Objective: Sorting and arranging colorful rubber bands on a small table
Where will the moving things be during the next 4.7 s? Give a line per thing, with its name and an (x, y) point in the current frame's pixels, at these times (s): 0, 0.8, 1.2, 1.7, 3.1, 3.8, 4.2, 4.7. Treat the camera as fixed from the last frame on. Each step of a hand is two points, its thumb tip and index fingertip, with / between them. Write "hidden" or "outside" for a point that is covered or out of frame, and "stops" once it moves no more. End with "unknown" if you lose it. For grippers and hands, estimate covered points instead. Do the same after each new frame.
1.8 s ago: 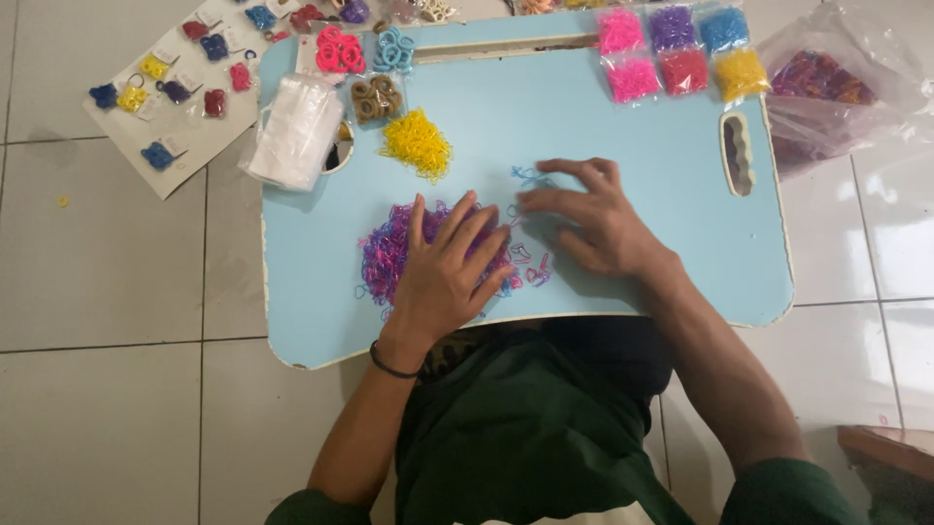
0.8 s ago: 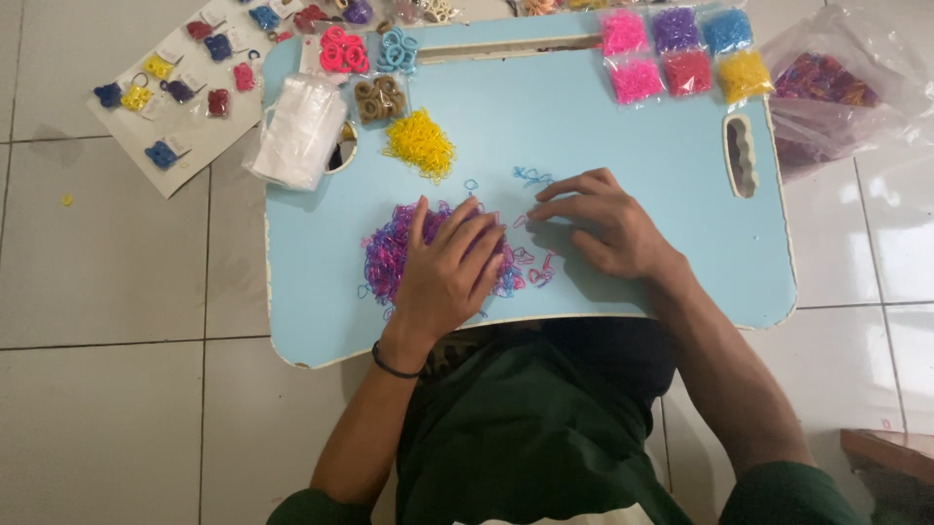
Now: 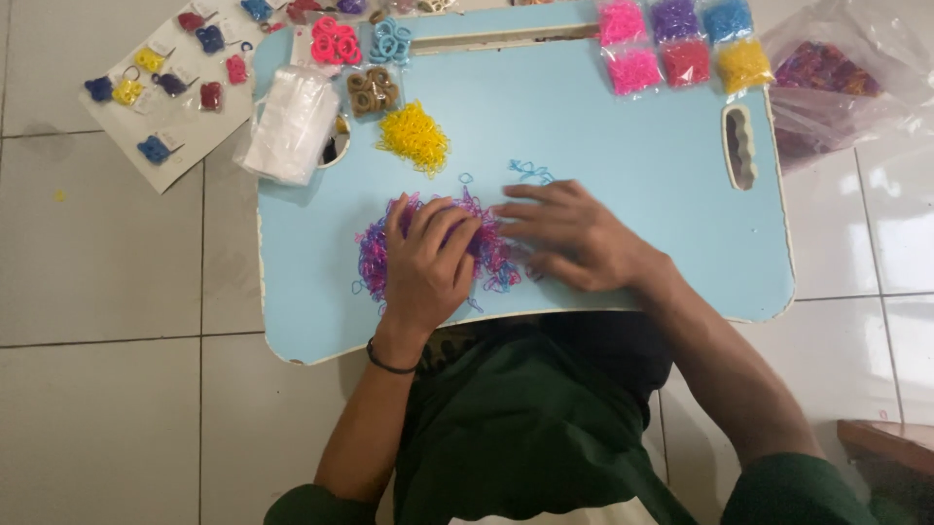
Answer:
small bunch of pink rubber bands: (525, 260) (531, 248) (539, 247) (534, 251) (568, 225) (576, 217) (581, 221) (579, 226)
left hand: (463, 239)/(481, 218) (488, 263)/(503, 257) (487, 263)/(504, 256) (486, 266)/(505, 260) (497, 253)/(503, 239) (538, 273)/(550, 242) (517, 265)/(535, 239) (516, 266)/(534, 249)
right hand: (527, 260)/(496, 236) (559, 244)/(534, 226) (582, 249)/(556, 218) (533, 286)/(520, 238) (593, 249)/(601, 200) (568, 299)/(560, 243) (570, 295)/(565, 239) (549, 282)/(551, 241)

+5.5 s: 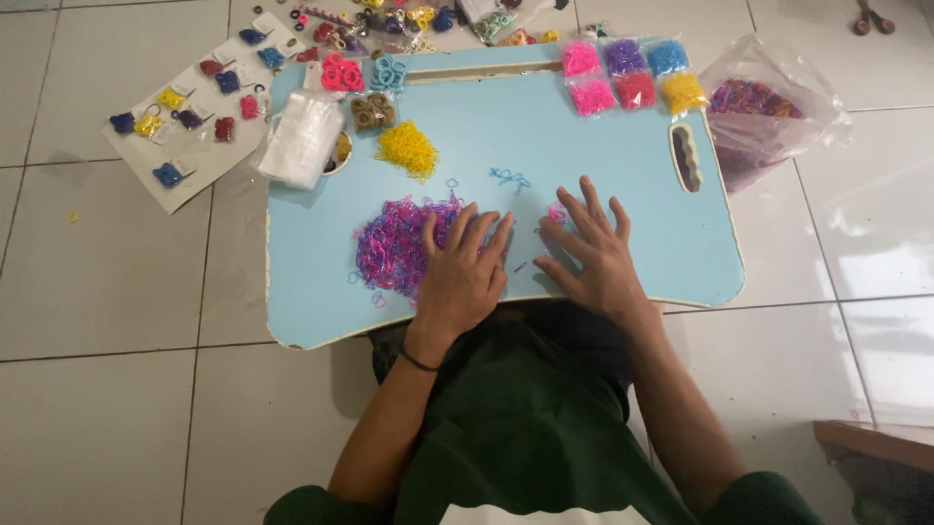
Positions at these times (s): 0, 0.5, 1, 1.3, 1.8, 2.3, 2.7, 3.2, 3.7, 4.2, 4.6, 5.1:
pile of mixed purple, pink and blue rubber bands: (416, 248) (411, 245) (433, 229) (433, 229) (433, 229) (450, 242) (442, 237) (431, 237) (424, 242) (441, 241) (444, 233) (444, 233)
small bunch of blue rubber bands: (509, 176) (500, 166) (506, 153) (511, 148) (525, 155) stops
left hand: (496, 259)/(514, 215) (463, 243)/(464, 196) (427, 228)/(441, 205) (339, 140)/(399, 153) (385, 124)/(404, 135) (442, 238)/(439, 204) (432, 240)/(428, 202) (420, 230)/(414, 192) (416, 225)/(412, 189) (417, 224)/(413, 188) (403, 216)/(409, 191) (394, 220)/(389, 191)
right hand: (532, 260)/(538, 225) (508, 217)/(499, 178) (496, 182)/(492, 176) (518, 165)/(509, 163) (503, 192)/(501, 177) (610, 120)/(600, 119) (488, 193)/(479, 176) (505, 170)/(506, 167) (420, 255)/(416, 212) (520, 197)/(514, 178) (605, 188)/(598, 175) (614, 196)/(606, 189)

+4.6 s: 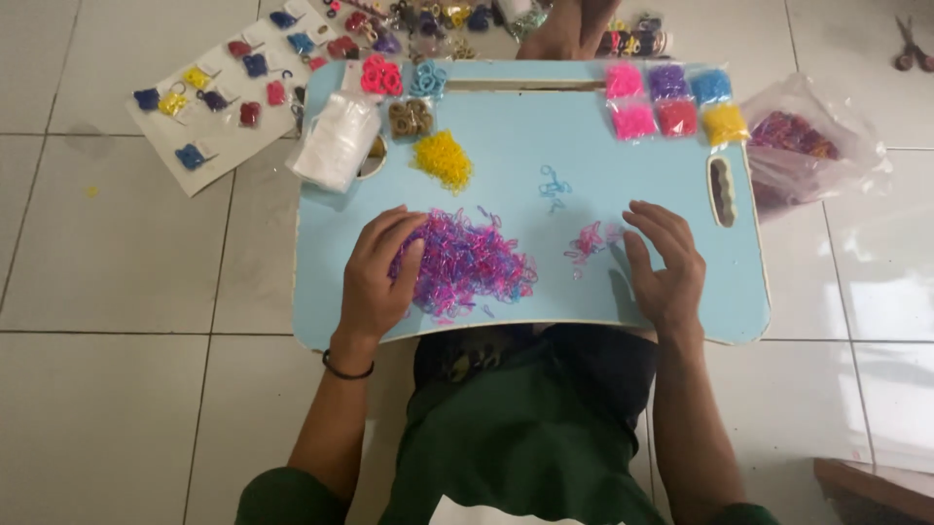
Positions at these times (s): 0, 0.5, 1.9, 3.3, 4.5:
left hand: (419, 243)/(427, 217) (408, 240)/(405, 209) (423, 235)/(418, 205) (417, 235)/(410, 197) (504, 169)/(508, 171)
right hand: (629, 229)/(624, 215) (637, 237)/(629, 228) (631, 229)/(626, 229) (622, 221)/(623, 218) (508, 215)/(505, 208)

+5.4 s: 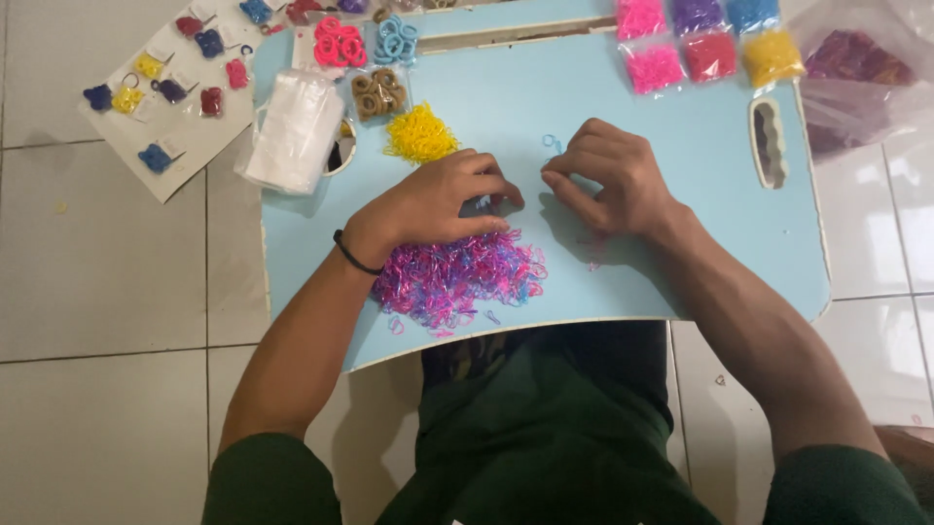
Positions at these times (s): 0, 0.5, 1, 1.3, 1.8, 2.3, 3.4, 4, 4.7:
small bunch of pink rubber bands: (600, 241) (600, 241) (600, 241) (612, 226) (611, 226) (608, 224) (609, 225) (601, 226) (604, 219)
left hand: (511, 230)/(513, 207) (500, 226)/(515, 210) (502, 227)/(517, 210) (503, 227)/(520, 225) (494, 229)/(522, 227) (498, 219)/(526, 232) (486, 205)/(514, 223) (491, 205)/(516, 225) (481, 196)/(511, 213)
right hand: (548, 170)/(549, 174) (511, 315)/(498, 270) (534, 333)/(532, 282) (545, 320)/(545, 271) (537, 310)/(536, 269) (542, 302)/(541, 264) (532, 293)/(531, 252) (541, 289)/(538, 259) (528, 269)/(527, 243)

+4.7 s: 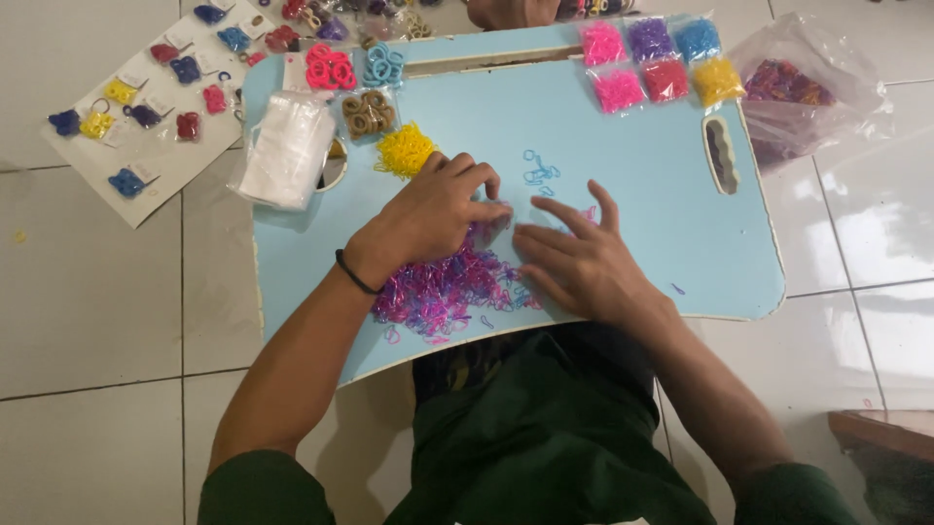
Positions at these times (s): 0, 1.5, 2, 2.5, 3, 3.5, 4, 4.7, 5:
left hand: (470, 201)/(498, 218) (506, 238)/(545, 238) (508, 239)/(538, 244) (502, 236)/(535, 245) (501, 238)/(533, 247) (495, 232)/(534, 232) (497, 225)/(534, 220) stops
right hand: (519, 268)/(515, 244) (584, 258)/(563, 232) (594, 252)/(571, 220) (608, 245)/(570, 207) (605, 233)/(569, 195) (590, 247)/(551, 215) (585, 239)/(549, 206) (593, 251)/(554, 215) (589, 252)/(557, 216)

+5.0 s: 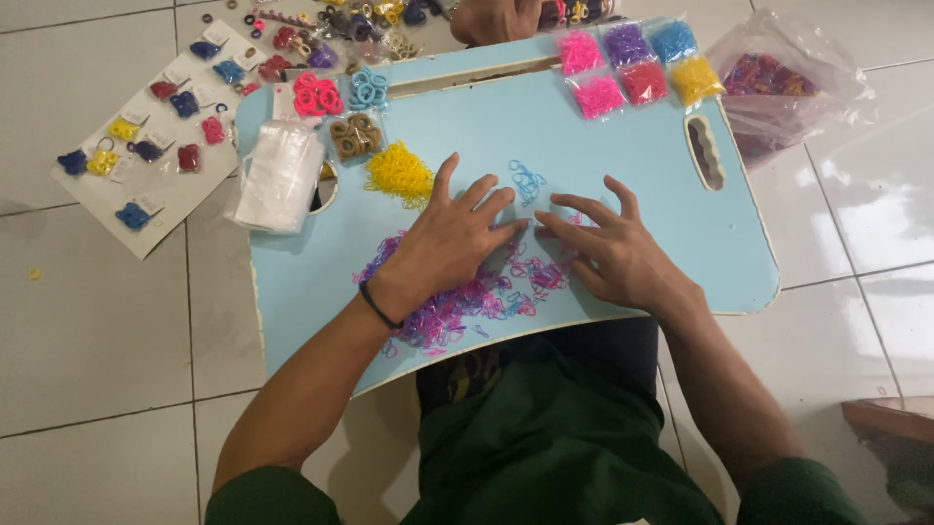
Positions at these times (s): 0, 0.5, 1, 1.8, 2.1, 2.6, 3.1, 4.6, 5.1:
small bunch of pink rubber bands: (575, 230) (575, 230) (575, 230) (605, 223) (590, 246) (604, 230) (604, 232) (603, 231) (587, 258)
left hand: (489, 225)/(519, 221) (492, 235)/(517, 236) (493, 230)/(506, 224) (482, 222)/(501, 220) (481, 222)/(503, 220) (509, 275)/(533, 260) (505, 273)/(535, 259) (504, 265)/(538, 255) (498, 271)/(536, 251)
right hand: (578, 250)/(542, 216) (587, 196)/(566, 177) (595, 240)/(586, 209) (556, 263)/(551, 249) (602, 253)/(600, 229) (589, 271)/(583, 249) (620, 261)/(612, 238) (598, 240)/(609, 239) (571, 200)/(566, 191)

